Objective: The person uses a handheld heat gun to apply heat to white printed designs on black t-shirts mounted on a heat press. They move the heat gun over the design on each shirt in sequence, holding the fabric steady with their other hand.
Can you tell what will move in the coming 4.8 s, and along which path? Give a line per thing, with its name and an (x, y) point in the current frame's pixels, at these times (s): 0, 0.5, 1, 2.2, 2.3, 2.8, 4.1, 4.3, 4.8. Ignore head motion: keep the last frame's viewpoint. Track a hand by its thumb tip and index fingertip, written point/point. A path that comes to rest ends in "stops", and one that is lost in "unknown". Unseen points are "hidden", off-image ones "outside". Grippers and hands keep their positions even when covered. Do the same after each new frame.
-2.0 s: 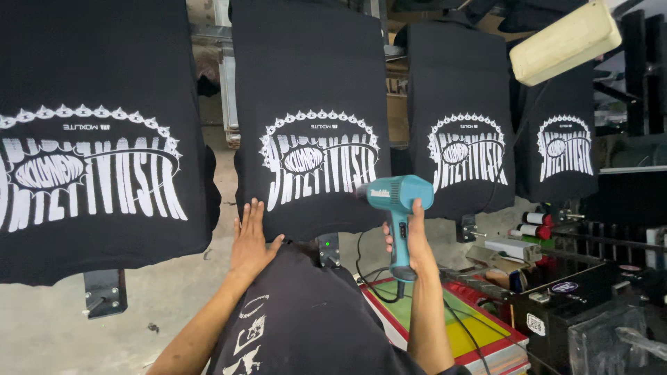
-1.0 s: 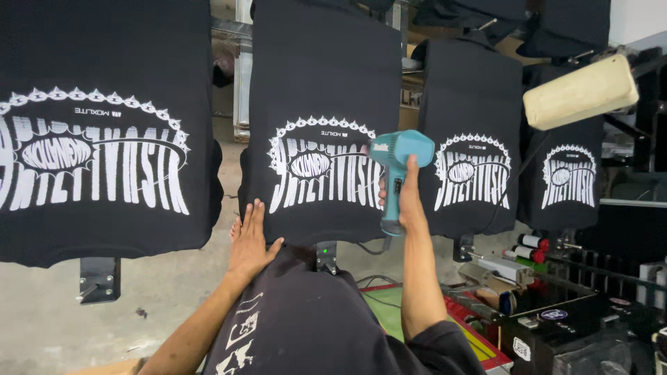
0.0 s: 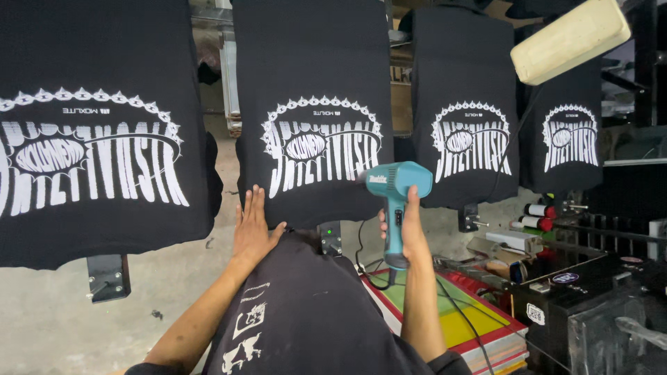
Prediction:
teal Makita heat gun: (397, 194) (390, 174) (385, 139) (385, 179) (386, 181) (383, 176) (367, 147) (369, 161) (374, 185)
right hand: (417, 183)/(381, 211) (409, 161)/(373, 191) (405, 126)/(371, 157) (400, 169)/(370, 198) (403, 171)/(370, 200) (402, 168)/(370, 195) (383, 134)/(353, 166) (388, 147)/(357, 181) (389, 175)/(360, 205)

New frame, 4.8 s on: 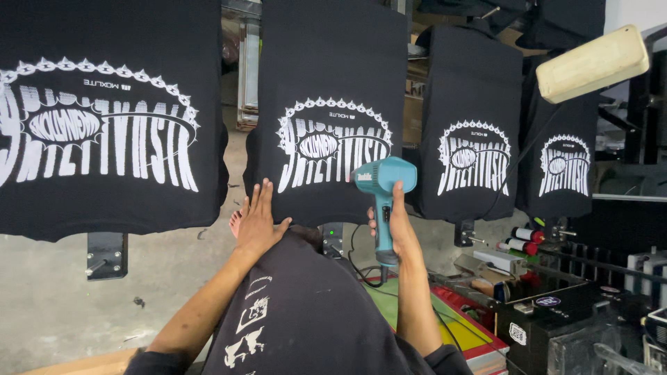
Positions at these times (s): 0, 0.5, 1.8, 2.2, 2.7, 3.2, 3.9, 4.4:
teal Makita heat gun: (386, 191) (383, 176) (373, 146) (376, 180) (374, 163) (369, 139) (363, 179) (362, 173)
left hand: (289, 221)/(271, 184) (289, 221)/(270, 184) (288, 220)/(270, 184) (281, 226)/(269, 189) (286, 223)/(268, 186) (284, 220)/(263, 187) (270, 212)/(257, 175) (268, 214)/(256, 177)
right hand: (402, 182)/(369, 209) (401, 164)/(369, 196) (395, 131)/(358, 164) (393, 173)/(360, 203) (394, 152)/(360, 181) (393, 122)/(355, 153) (381, 167)/(346, 200) (386, 161)/(345, 188)

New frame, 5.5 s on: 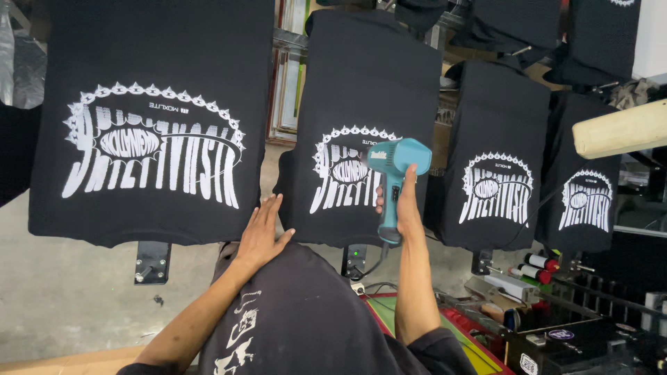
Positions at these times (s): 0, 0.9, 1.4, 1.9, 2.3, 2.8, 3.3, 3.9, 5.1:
teal Makita heat gun: (395, 171) (393, 195) (389, 170) (387, 186) (388, 215) (380, 219) (385, 188) (379, 172) (376, 215)
right hand: (420, 162)/(380, 185) (415, 185)/(377, 206) (416, 159)/(376, 181) (406, 176)/(372, 200) (412, 205)/(371, 229) (405, 208)/(364, 236) (411, 179)/(372, 200) (403, 160)/(363, 180) (398, 213)/(357, 236)

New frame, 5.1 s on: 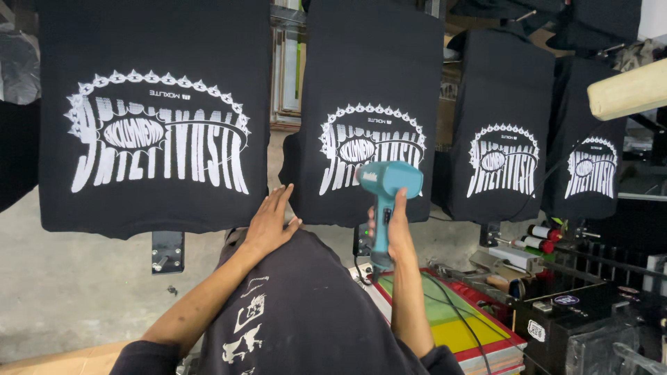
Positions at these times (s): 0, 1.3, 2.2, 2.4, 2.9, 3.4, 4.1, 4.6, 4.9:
teal Makita heat gun: (387, 194) (376, 184) (363, 191) (361, 198) (357, 203) (359, 198) (365, 179) (370, 180) (370, 194)
left hand: (299, 221)/(291, 185) (301, 216)/(290, 181) (294, 211)/(279, 177) (294, 211)/(278, 177) (292, 211)/(276, 178) (291, 207)/(273, 176) (289, 204)/(275, 175) stops
right hand: (409, 190)/(369, 216) (403, 172)/(362, 201) (386, 184)/(348, 217) (382, 191)/(348, 226) (380, 192)/(345, 227) (382, 187)/(348, 222) (387, 171)/(351, 202) (393, 171)/(357, 197) (389, 188)/(356, 216)

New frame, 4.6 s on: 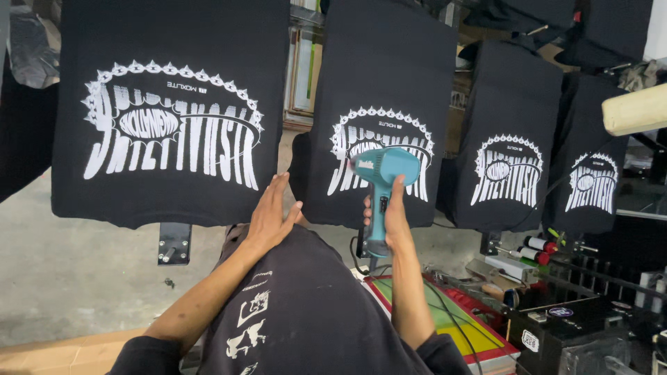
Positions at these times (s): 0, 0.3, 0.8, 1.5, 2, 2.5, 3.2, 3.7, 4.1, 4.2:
teal Makita heat gun: (382, 181) (382, 196) (385, 192) (386, 193) (390, 190) (395, 199) (396, 199) (402, 190) (407, 202) (409, 204)
left hand: (301, 204)/(287, 174) (304, 204)/(291, 174) (305, 204)/(294, 175) (306, 204)/(293, 175) (308, 205)/(296, 176) (305, 205)/(294, 177) (305, 206)/(293, 179) (308, 209)/(298, 180) stops
right hand: (407, 174)/(368, 198) (401, 191)/(365, 217) (410, 187)/(367, 213) (408, 188)/(371, 215) (412, 185)/(372, 207) (422, 190)/(377, 216) (421, 192)/(381, 218) (428, 186)/(387, 203) (433, 194)/(391, 215) (435, 199)/(393, 218)

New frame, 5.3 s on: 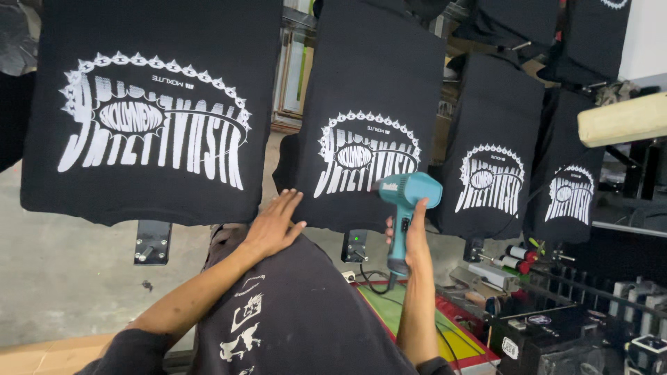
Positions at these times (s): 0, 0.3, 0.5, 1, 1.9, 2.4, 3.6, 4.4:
teal Makita heat gun: (405, 204) (410, 195) (410, 184) (412, 164) (368, 146) (360, 147) (361, 176) (358, 195)
left hand: (306, 223)/(302, 194) (317, 228)/(319, 198) (320, 230)/(325, 200) (321, 230)/(326, 199) (304, 217)/(298, 187) (301, 214)/(291, 182) (302, 214)/(292, 183) (302, 209)/(291, 178)
right hand: (429, 198)/(390, 217) (434, 190)/(393, 208) (438, 177)/(396, 199) (443, 157)/(398, 174) (394, 138)/(355, 157) (386, 138)/(345, 161) (384, 161)/(350, 192) (376, 187)/(348, 222)

